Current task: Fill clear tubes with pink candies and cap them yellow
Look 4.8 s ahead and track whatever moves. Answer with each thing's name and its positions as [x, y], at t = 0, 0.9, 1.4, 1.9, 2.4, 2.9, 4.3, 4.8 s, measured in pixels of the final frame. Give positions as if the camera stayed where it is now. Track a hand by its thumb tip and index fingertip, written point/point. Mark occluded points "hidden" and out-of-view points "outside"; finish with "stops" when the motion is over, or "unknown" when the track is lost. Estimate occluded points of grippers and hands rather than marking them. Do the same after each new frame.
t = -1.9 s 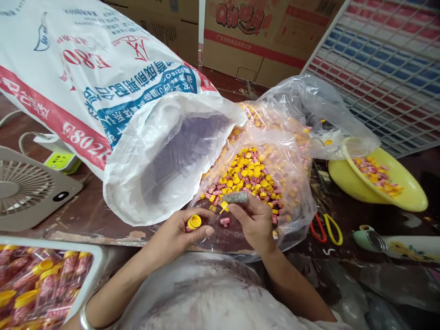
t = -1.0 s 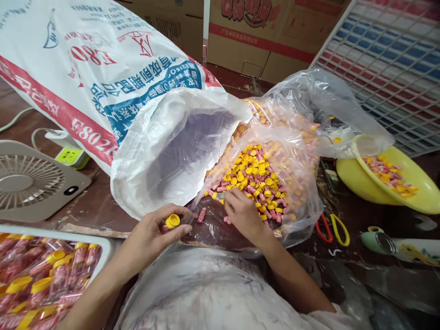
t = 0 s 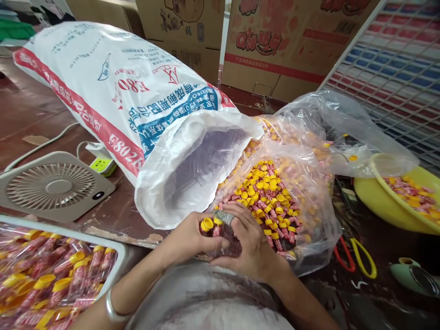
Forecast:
filled tube with yellow cap: [206, 226] [206, 215] [208, 231] [190, 233] [187, 240] [184, 248] hidden hidden
clear plastic tube: [217, 238] [214, 219] [219, 231] [203, 234] [201, 235] [199, 236] hidden hidden
yellow candy-holder cap: [218, 221] [226, 216] [229, 231] [246, 225] [231, 252] [231, 252] [236, 231] hidden
left hand: [228, 236]/[218, 235] [219, 225]/[215, 217] [219, 238]/[221, 230] [204, 237]/[202, 230] [211, 231]/[219, 228] [197, 243]/[199, 229] unknown
right hand: [211, 254]/[223, 215] [234, 220]/[234, 223] [229, 228]/[229, 229] [251, 221]/[252, 228] [245, 231]/[243, 231] [273, 247]/[275, 247] [214, 235]/[228, 227] [358, 117]/[361, 123]

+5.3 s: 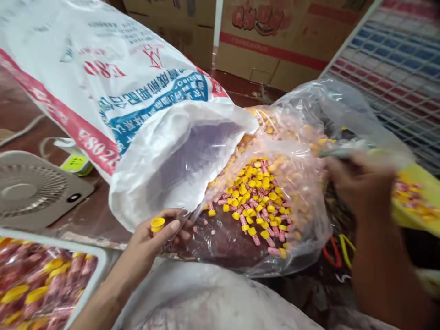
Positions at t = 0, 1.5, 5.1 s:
filled tube with yellow cap: [157, 226] [198, 235] hidden
clear plastic tube: [183, 220] [211, 247] hidden
left hand: [181, 221]/[185, 215] [219, 240]/[216, 237] [200, 232]/[198, 218]
right hand: [329, 161]/[327, 166] [203, 251]/[214, 231] [271, 198]/[267, 198]

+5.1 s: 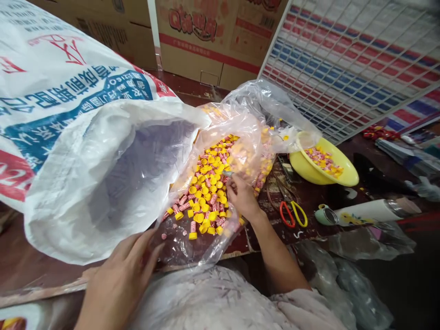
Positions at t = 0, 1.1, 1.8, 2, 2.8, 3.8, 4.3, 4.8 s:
left hand: [163, 238]/[161, 224] [189, 230]/[200, 220] [185, 232]/[186, 226] [186, 236]/[189, 230] [178, 221]/[187, 204] [204, 226]/[204, 221] unknown
right hand: [230, 186]/[227, 187] [236, 203]/[236, 205] [203, 237]/[201, 239] [224, 211]/[221, 213] [224, 209]/[215, 199] [211, 205]/[203, 227] [282, 119]/[282, 125] [259, 147]/[262, 150]

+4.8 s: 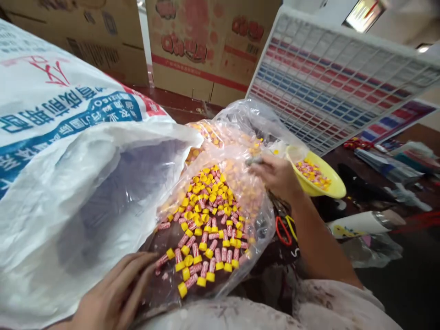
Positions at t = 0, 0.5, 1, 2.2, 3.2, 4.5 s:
clear plastic bag of candies: [213, 206] [213, 200] [222, 198] [219, 201] [220, 204] [217, 200]
left hand: [154, 282]/[164, 260] [221, 279]/[232, 260] [234, 256]/[243, 241] [249, 225]/[245, 205] [230, 214]/[227, 197] [140, 233]/[133, 219]
right hand: [251, 168]/[254, 171] [248, 221]/[256, 211] [279, 205]/[281, 206] [280, 223]/[275, 210] [277, 204]/[274, 200] [277, 206]/[275, 202]

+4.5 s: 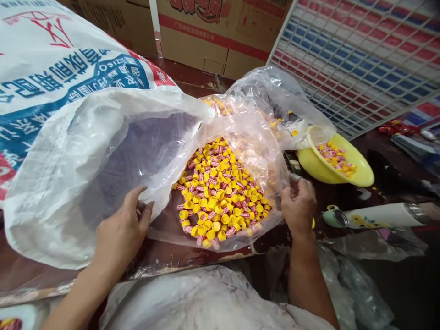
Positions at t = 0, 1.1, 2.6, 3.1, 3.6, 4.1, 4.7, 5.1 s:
large white printed sack: [89, 119] [7, 108] outside outside [61, 113] stops
left hand: [151, 203]/[145, 189] [42, 140]/[59, 108] [37, 106]/[26, 64] [81, 142]/[55, 97] [159, 236]/[169, 220] [187, 219]/[196, 207] [175, 219]/[183, 203] [168, 242]/[179, 228]
right hand: [292, 187]/[290, 184] [99, 154]/[90, 148] unknown

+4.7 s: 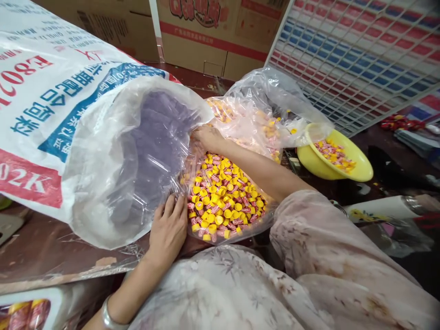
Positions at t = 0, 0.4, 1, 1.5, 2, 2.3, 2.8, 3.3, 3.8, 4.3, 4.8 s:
clear tube with yellow cap: hidden hidden hidden hidden [188, 248] [157, 263] [156, 258] [142, 234] [161, 236] [163, 231] [148, 226]
clear plastic tube: hidden hidden hidden hidden hidden hidden hidden [171, 222] [182, 255] [187, 261] [178, 222]
pink candy on yellow cap: hidden hidden hidden hidden hidden hidden hidden [205, 212] [185, 211] [185, 218] [165, 210]
left hand: [181, 213]/[188, 199] [175, 234]/[185, 221] [174, 206]/[175, 200] [184, 231]/[190, 223] [198, 260]/[195, 249] [151, 258]/[168, 247] [155, 242]/[171, 228] [168, 223]/[177, 216] [186, 231]/[193, 223] [186, 227]/[190, 225] [173, 215]/[177, 215]
right hand: [198, 138]/[196, 138] [227, 196]/[232, 199] [226, 198]/[229, 198] [194, 208]/[194, 208] [173, 279]/[178, 239] [214, 219]/[214, 218] [203, 217]/[204, 214] [212, 216]/[219, 201] [192, 209]/[188, 203] [185, 219]/[198, 221] [189, 240]/[201, 236]

